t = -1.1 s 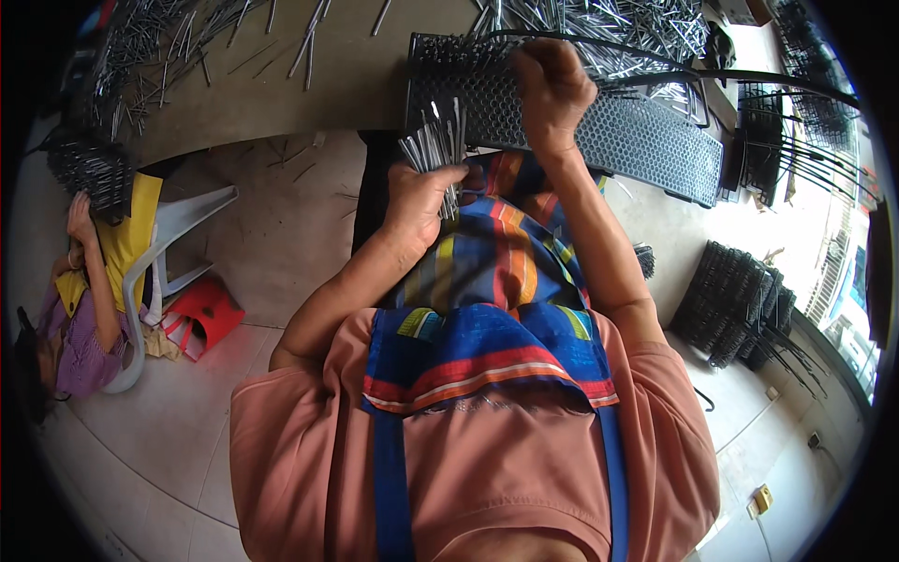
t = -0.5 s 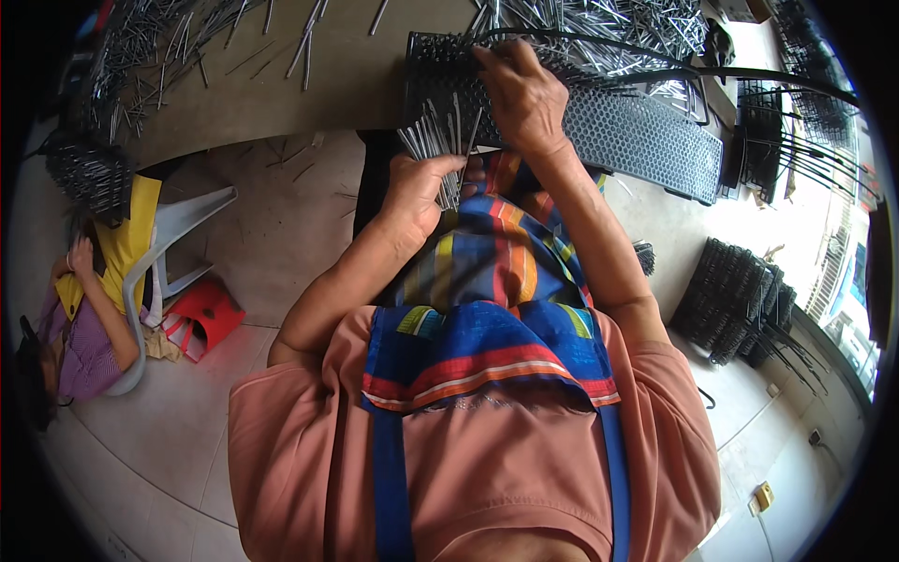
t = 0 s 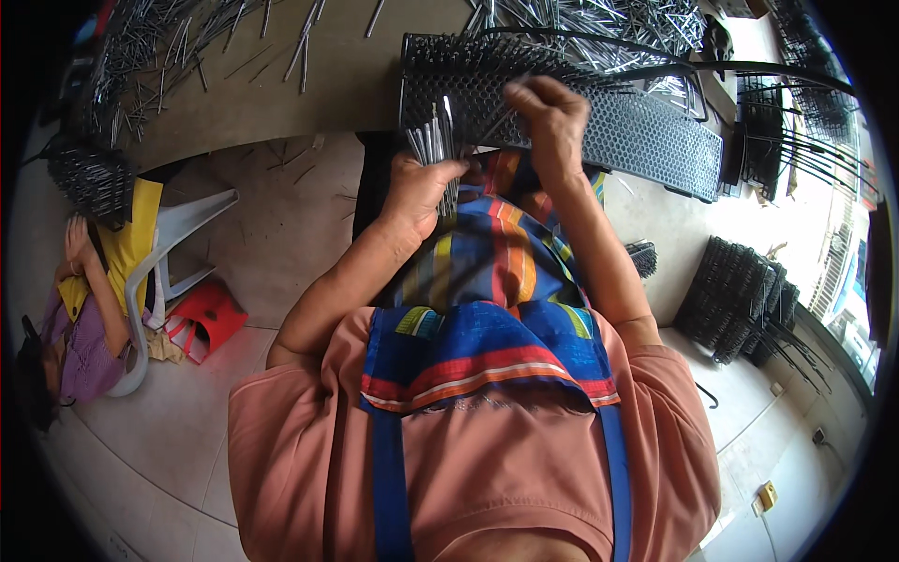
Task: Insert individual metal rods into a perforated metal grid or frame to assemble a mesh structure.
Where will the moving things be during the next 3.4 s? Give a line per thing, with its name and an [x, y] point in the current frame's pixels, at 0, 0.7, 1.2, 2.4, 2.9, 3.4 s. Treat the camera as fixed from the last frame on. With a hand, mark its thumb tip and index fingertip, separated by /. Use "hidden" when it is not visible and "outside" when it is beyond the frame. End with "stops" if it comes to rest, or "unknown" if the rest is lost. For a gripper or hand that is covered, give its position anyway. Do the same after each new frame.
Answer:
bundle of thin metal rods: [437, 149] [447, 152] [445, 180] [458, 151] [459, 155] [452, 143]
left hand: [468, 166]/[472, 146] [471, 162]/[478, 151] [470, 196]/[475, 181] [482, 159]/[488, 149] [485, 162]/[488, 149] [477, 151]/[481, 140]
right hand: [502, 95]/[503, 96] [514, 64]/[517, 60] [491, 64]/[493, 54] [540, 65]/[544, 62] [520, 73]/[523, 62] [518, 78]/[520, 70]

